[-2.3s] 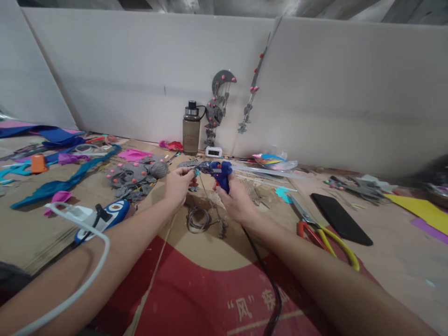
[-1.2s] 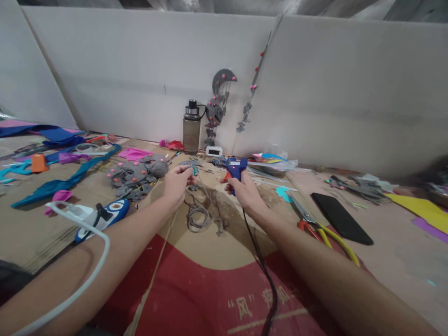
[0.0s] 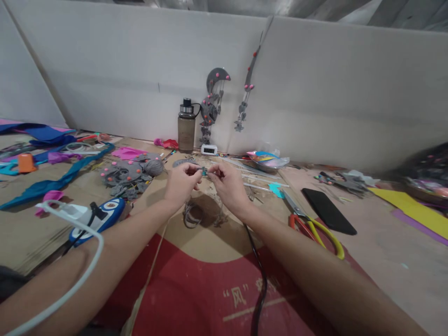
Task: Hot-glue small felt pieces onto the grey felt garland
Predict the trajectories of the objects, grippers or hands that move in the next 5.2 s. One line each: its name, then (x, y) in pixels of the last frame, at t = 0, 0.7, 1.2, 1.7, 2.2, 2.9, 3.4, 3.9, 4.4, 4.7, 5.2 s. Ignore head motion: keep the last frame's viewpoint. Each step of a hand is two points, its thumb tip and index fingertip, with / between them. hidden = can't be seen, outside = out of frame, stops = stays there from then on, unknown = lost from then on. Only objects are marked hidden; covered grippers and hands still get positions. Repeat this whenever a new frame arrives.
grey felt garland with string and teal piece: (202, 177) (210, 180) (214, 183) (214, 183) (213, 184) (211, 185) (210, 186) (208, 184) stops
left hand: (204, 170)/(202, 171) (211, 175)/(210, 174) (216, 181)/(216, 181) (215, 179)/(215, 181) (216, 179)/(216, 180) (213, 175)/(213, 181) (212, 176)/(212, 181) (210, 174)/(209, 177) stops
right hand: (211, 173)/(209, 174) (214, 168)/(215, 175) (214, 168)/(218, 177) (214, 168)/(219, 181) (213, 169)/(217, 182) (212, 171)/(217, 183) (210, 171)/(215, 184) (212, 172)/(213, 177) (211, 177)/(211, 181) stops

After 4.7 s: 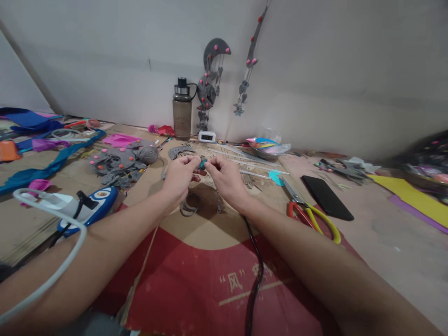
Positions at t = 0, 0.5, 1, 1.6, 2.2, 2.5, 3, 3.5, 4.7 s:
blue hot glue gun: hidden hidden hidden hidden hidden (210, 163) (210, 163) (224, 169) (213, 151)
grey felt garland with string and teal piece: (202, 169) (204, 169) (203, 169) (205, 172) (197, 168) (184, 165) (177, 160) (185, 160) (184, 161)
left hand: (204, 158)/(201, 163) (205, 159)/(205, 164) (206, 158)/(205, 164) (209, 164)/(205, 165) (198, 159)/(196, 162) (183, 152)/(180, 154) (173, 145)/(171, 147) (185, 146)/(181, 149) (182, 146)/(179, 149)
right hand: (206, 163)/(206, 170) (208, 164)/(208, 171) (208, 162)/(210, 161) (208, 165)/(209, 168) (207, 165)/(206, 167) (208, 165)/(206, 171) (217, 181)/(225, 189) (224, 178)/(227, 175) (209, 168)/(206, 160)

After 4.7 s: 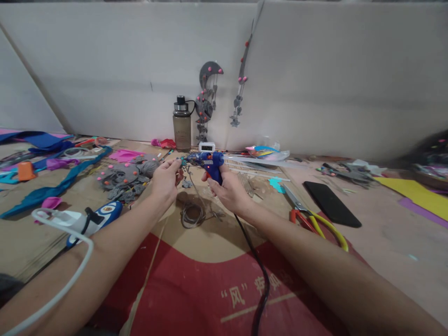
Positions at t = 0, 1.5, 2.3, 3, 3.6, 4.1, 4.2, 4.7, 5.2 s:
blue hot glue gun: (212, 163) (210, 167) (228, 159) (241, 179) stops
grey felt garland with string and teal piece: (185, 174) (185, 174) (183, 173) (193, 172) (193, 171) (197, 172) (198, 172) (204, 173) (203, 174)
left hand: (183, 160)/(180, 163) (184, 162)/(180, 165) (181, 160)/(176, 164) (193, 166)/(192, 164) (194, 163)/(192, 166) (199, 166)/(197, 172) (199, 167)/(198, 172) (205, 170)/(203, 168) (205, 172)/(202, 173)
right hand: (209, 180)/(205, 172) (207, 179)/(204, 172) (225, 170)/(223, 174) (203, 172)/(210, 159) (199, 167)/(202, 169) (202, 165)/(205, 167) (203, 166)/(204, 164) (207, 168)/(207, 171) (206, 172)/(204, 173)

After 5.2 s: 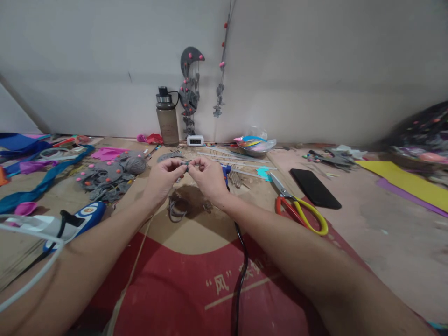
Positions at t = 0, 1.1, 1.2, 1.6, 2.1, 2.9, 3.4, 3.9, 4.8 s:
blue hot glue gun: (226, 172) (226, 172) (226, 172) (226, 172) (226, 172) (215, 168) (210, 139) (204, 142) (191, 148)
grey felt garland with string and teal piece: (187, 169) (165, 170) (165, 169) (156, 171) (154, 170) (171, 161) (167, 164) stops
left hand: (188, 166)/(186, 168) (159, 156)/(159, 160) (155, 154)/(155, 158) (139, 148)/(133, 155) (147, 150)/(142, 155) (169, 152)/(167, 153) (165, 154)/(162, 157) (165, 155)/(162, 159) (168, 155)/(164, 160)
right hand: (189, 166)/(189, 168) (192, 154)/(187, 161) (191, 152)/(187, 158) (193, 125)/(189, 138) (175, 233)/(179, 230) (214, 178)/(220, 179) (208, 160)/(206, 149) unknown

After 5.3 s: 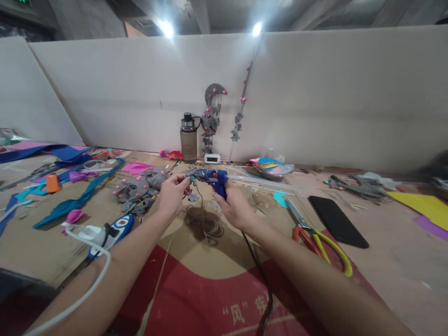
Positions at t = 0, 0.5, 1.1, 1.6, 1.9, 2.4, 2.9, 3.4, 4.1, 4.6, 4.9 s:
blue hot glue gun: (217, 179) (222, 177) (236, 186) (245, 193) stops
grey felt garland with string and teal piece: (193, 188) (192, 187) (195, 187) (206, 190) (212, 192) (213, 198) (213, 201) (204, 189) (205, 189) (208, 189) (209, 190)
left hand: (193, 178)/(188, 181) (192, 178)/(187, 180) (197, 179)/(192, 181) (207, 186)/(203, 187) (212, 193)/(211, 190) (212, 189)/(207, 199) (214, 199)/(212, 201) (206, 184)/(200, 187) (211, 188)/(207, 183) (215, 190)/(213, 188) (216, 191)/(213, 191)
right hand: (214, 192)/(212, 183) (216, 189)/(215, 185) (234, 190)/(241, 195) (211, 189)/(209, 187) (218, 186)/(217, 188) (217, 191)/(211, 195) (214, 190)/(213, 187) (200, 200)/(209, 189) (215, 187)/(213, 194) stops

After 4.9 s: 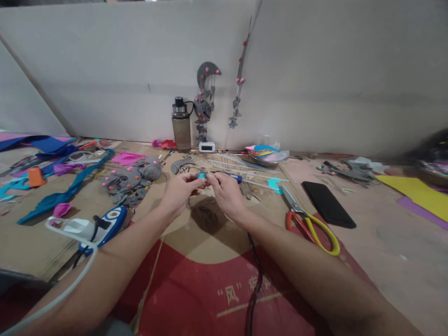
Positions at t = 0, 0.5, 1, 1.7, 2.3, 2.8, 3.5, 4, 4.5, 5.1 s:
grey felt garland with string and teal piece: (202, 178) (201, 179) (196, 177) (204, 183) (200, 186) (201, 184) (202, 185) (207, 186) (203, 187) (182, 178)
left hand: (209, 179)/(206, 179) (208, 181)/(207, 182) (202, 178)/(200, 181) (204, 181)/(205, 176) (201, 180)/(199, 184) (202, 178)/(200, 182) (205, 179)/(204, 182) (210, 182)/(209, 181) (207, 180)/(204, 184) (181, 166)/(179, 168)

